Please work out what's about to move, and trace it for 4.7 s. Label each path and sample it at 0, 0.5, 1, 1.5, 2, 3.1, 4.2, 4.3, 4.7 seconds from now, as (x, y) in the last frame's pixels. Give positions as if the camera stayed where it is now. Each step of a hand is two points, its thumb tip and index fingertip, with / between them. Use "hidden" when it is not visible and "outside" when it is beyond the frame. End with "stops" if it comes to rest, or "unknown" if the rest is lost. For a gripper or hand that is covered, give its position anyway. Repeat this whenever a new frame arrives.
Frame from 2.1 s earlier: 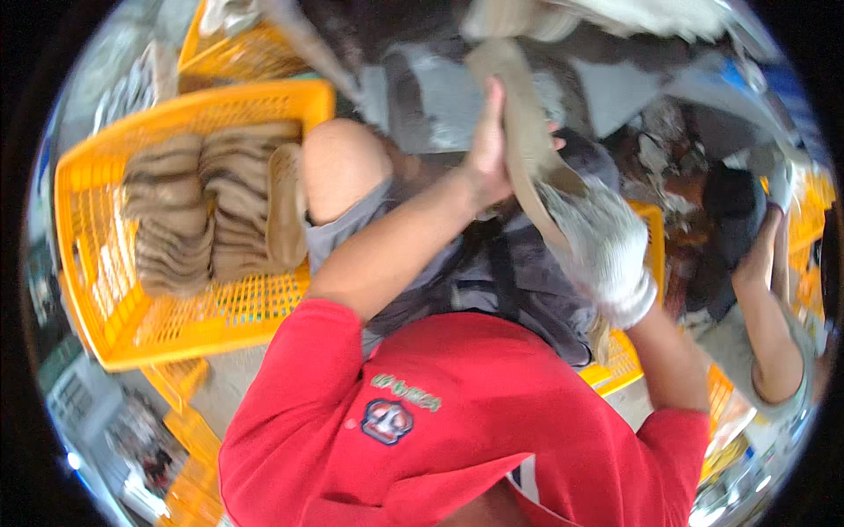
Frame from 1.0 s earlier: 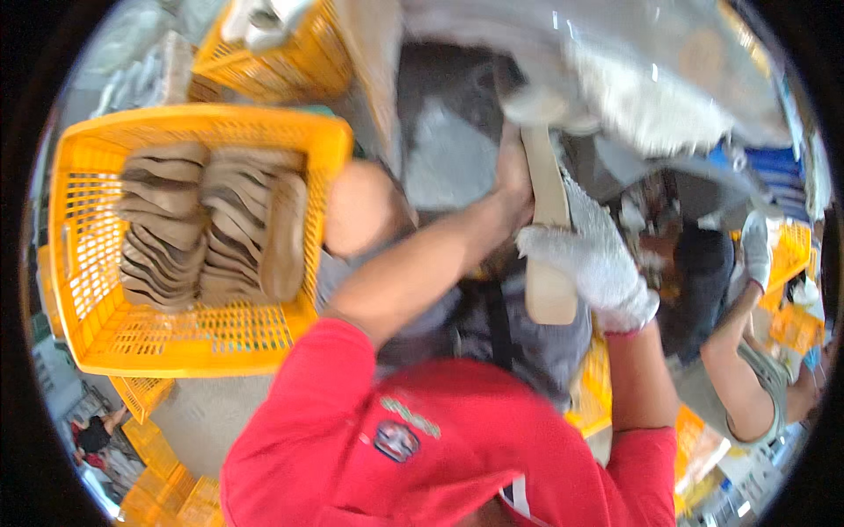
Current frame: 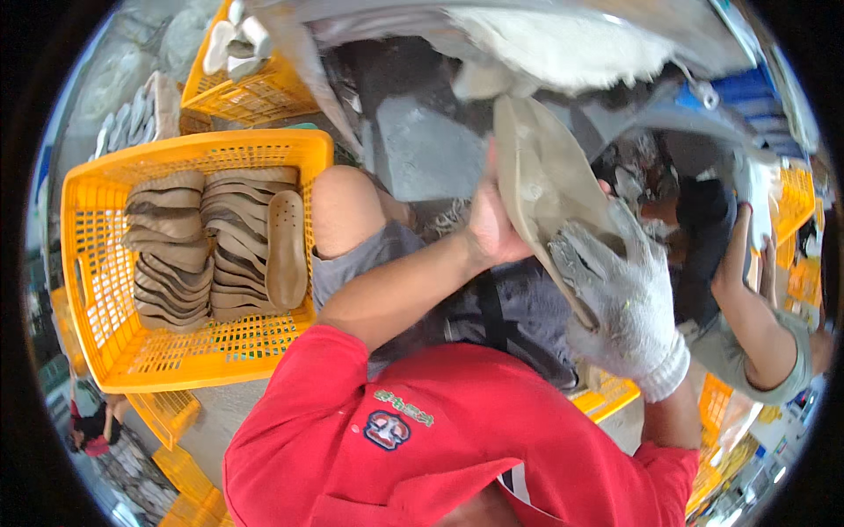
tan shoe sole: (554, 198) (546, 167) (537, 210) (507, 171) (509, 181) hidden hidden hidden hidden
large orange plastic basket: (191, 261) (191, 261) (191, 261) (191, 261) (191, 261) (159, 351) (200, 314) stops
tan shoe sole: hidden hidden hidden hidden hidden hidden (225, 279) (225, 279) (199, 240)
left hand: (486, 133)/(575, 142) (480, 98)/(565, 109) (479, 137)/(549, 157) (475, 87)/(519, 103) (478, 102)/(510, 107) (64, 311)/(46, 312) (287, 299)/(270, 280) (264, 293)/(240, 275) (197, 229)/(178, 224)
right hand: (578, 309)/(560, 241) (574, 271)/(556, 201) (536, 280)/(543, 219) (470, 200)/(500, 167) (481, 197)/(482, 166) (578, 204)/(576, 185) (533, 247)/(527, 226) (540, 246)/(535, 227) (407, 276)/(400, 236)

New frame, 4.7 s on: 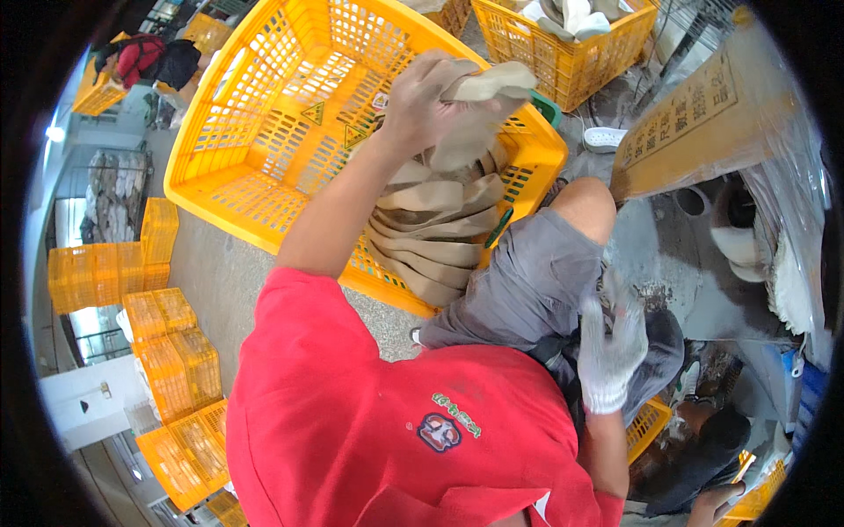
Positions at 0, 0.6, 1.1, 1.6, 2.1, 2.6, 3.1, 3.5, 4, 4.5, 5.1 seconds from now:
tan shoe sole: (481, 105) (570, 291) (697, 378) (672, 302) (678, 280) (704, 311) (696, 291) (672, 300) (704, 271) (676, 311) hidden
tan shoe sole: hidden (429, 154) (430, 161) (430, 161) (430, 161) (430, 161) (430, 161) (430, 161) (430, 161) (430, 161) (516, 142)
left hand: (494, 99)/(479, 75) (410, 113)/(384, 118) (721, 308)/(723, 311) (692, 294)/(687, 255) (665, 267)/(664, 253) (720, 288)/(714, 293) (697, 239)/(701, 251) (701, 224)/(708, 250) (707, 226)/(708, 243) (698, 245)/(687, 256) (490, 154)/(494, 140)
right hand: (590, 299)/(616, 272) (639, 355)/(656, 333) (671, 404)/(699, 403) (724, 300)/(733, 294) (719, 303)/(730, 300) (651, 350)/(671, 336) (690, 292)/(700, 291) (667, 294)/(689, 266) (683, 271)/(701, 271) (662, 344)/(675, 325) (650, 377)/(678, 356)

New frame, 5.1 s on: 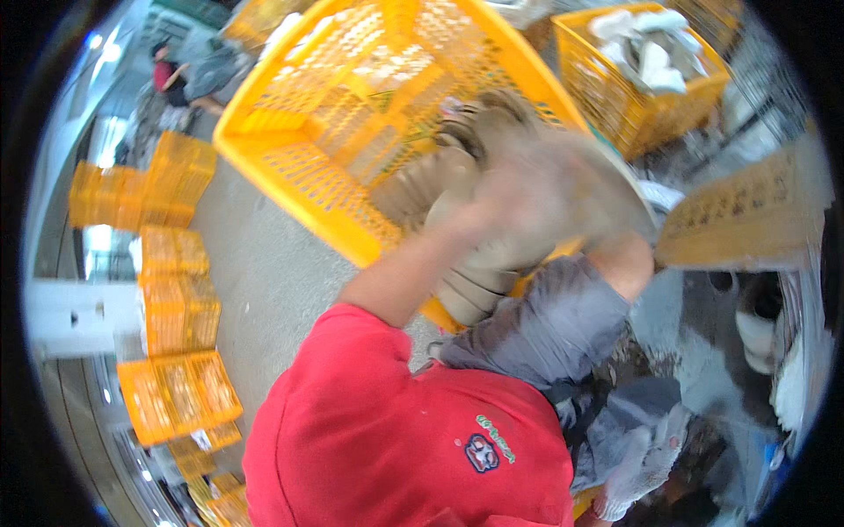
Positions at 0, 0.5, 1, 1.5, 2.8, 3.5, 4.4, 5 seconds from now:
tan shoe sole: (580, 184) (672, 434) (669, 374) (692, 348) (667, 374) (666, 378) hidden hidden
tan shoe sole: (551, 185) (551, 185) (551, 185) (551, 185) (551, 185) (551, 185) (626, 298) (728, 370)
left hand: (554, 190)/(561, 177) (706, 387)/(705, 391) (710, 368)/(702, 352) (705, 344)/(695, 316) (715, 310)/(718, 335) (708, 294)/(717, 330) (616, 384)/(635, 375) (716, 351)/(713, 343)
right hand: (644, 438)/(673, 424) (648, 478)/(671, 484) (724, 382)/(735, 374) (742, 383)/(744, 379) (690, 362)/(703, 340) (688, 347)/(709, 334) (657, 448)/(664, 419) (726, 404)/(735, 399)

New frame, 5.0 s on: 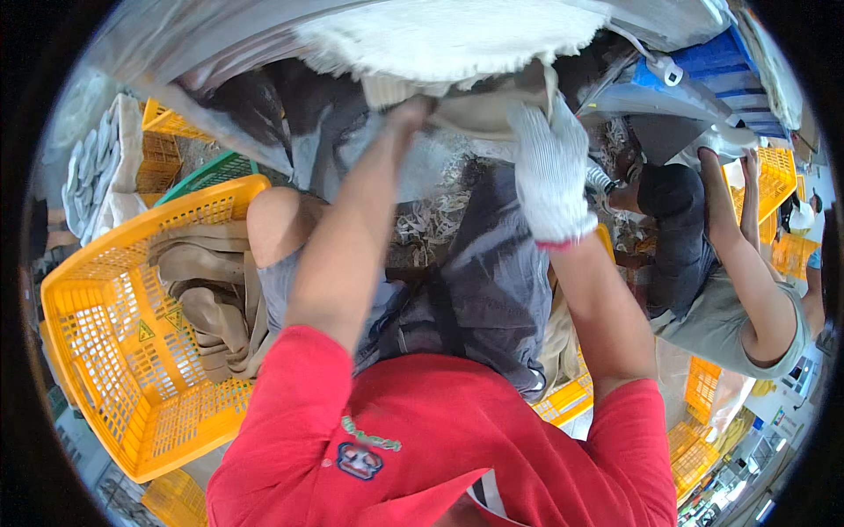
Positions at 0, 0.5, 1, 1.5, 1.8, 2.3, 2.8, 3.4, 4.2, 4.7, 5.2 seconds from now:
tan shoe sole: (488, 112) (537, 109) (519, 138) (446, 157) (434, 138) (457, 199) (445, 197) hidden hidden hidden hidden
tan shoe sole: (202, 265) (202, 265) (202, 265) (202, 265) (202, 265) (202, 265) (202, 265) (202, 266) (521, 227) (442, 137) (491, 99)
left hand: (462, 119)/(459, 115) (486, 85)/(482, 93) (497, 113)/(496, 115) (407, 94)/(441, 102) (388, 98)/(430, 89) (403, 107)/(456, 115) (378, 109)/(438, 104) (187, 254)/(180, 264) (474, 177)/(444, 151) (434, 141)/(400, 126) (464, 90)/(460, 96)
right hand: (518, 137)/(520, 120) (524, 134)/(556, 103) (518, 192)/(520, 147) (426, 193)/(436, 171) (407, 145)/(422, 120) (391, 259)/(423, 204) (392, 206)/(413, 180) (576, 282)/(585, 257) (554, 300)/(583, 263) (501, 99)/(500, 94) (527, 108)/(537, 87)

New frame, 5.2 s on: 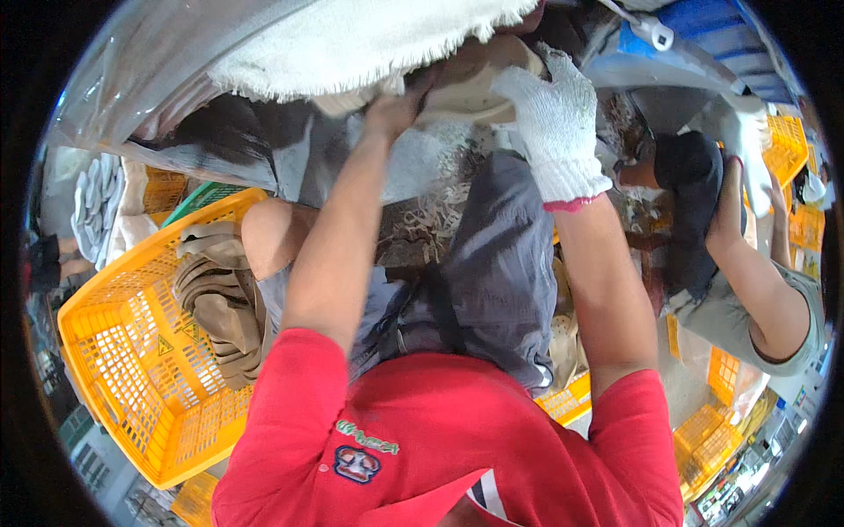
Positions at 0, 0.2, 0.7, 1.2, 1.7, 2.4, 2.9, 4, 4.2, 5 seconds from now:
tan shoe sole: (475, 86) (474, 185) (404, 166) (414, 193) (426, 191) (429, 172) hidden hidden hidden hidden
tan shoe sole: (214, 244) (214, 244) (214, 244) (214, 244) (214, 244) (214, 244) (220, 234) (549, 204) (494, 96) (434, 135)
left hand: (445, 80)/(445, 85) (469, 109)/(468, 103) (368, 93)/(413, 92) (367, 108)/(419, 94) (396, 102)/(438, 106) (380, 104)/(404, 99) (243, 238)/(216, 226) (500, 121)/(510, 113) (440, 81)/(451, 73) (433, 137)/(411, 124)
right hand: (508, 90)/(516, 68) (481, 100)/(488, 72) (420, 203)/(414, 164) (366, 171)/(362, 145) (395, 258)/(422, 191) (446, 236)/(442, 195) (497, 268)/(492, 240) (544, 257)/(577, 213) (507, 136)/(520, 111) (486, 81)/(498, 63)

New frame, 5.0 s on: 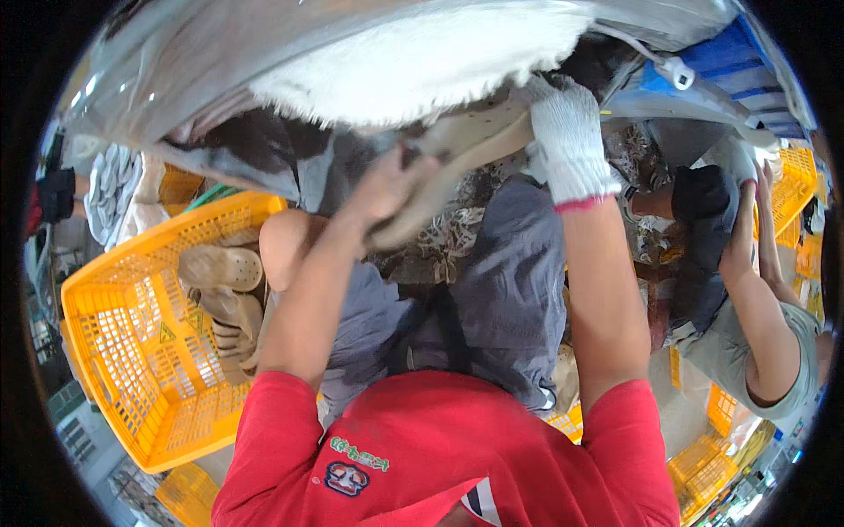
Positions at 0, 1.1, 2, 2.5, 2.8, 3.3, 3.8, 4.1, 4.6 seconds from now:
tan shoe sole: (455, 158) (453, 210) (447, 226) (605, 255) hidden hidden hidden hidden hidden
tan shoe sole: (220, 267) (220, 267) (220, 267) (220, 267) (221, 261) (558, 225) (460, 138) (532, 168) (498, 215)
left hand: (454, 159)/(432, 144) (403, 120)/(454, 122) (397, 129)/(444, 119) (261, 224)/(253, 216) (190, 283)/(187, 285) (477, 224)/(445, 167) (441, 132)/(411, 127) (503, 113)/(510, 120) (494, 137)/(497, 141)
right hand: (510, 109)/(522, 91) (398, 184)/(406, 168) (404, 224)/(420, 198) (579, 315)/(599, 284) (591, 276)/(596, 251) (590, 308)/(605, 288) (499, 118)/(500, 107) (513, 179)/(554, 123) (501, 133)/(513, 103)

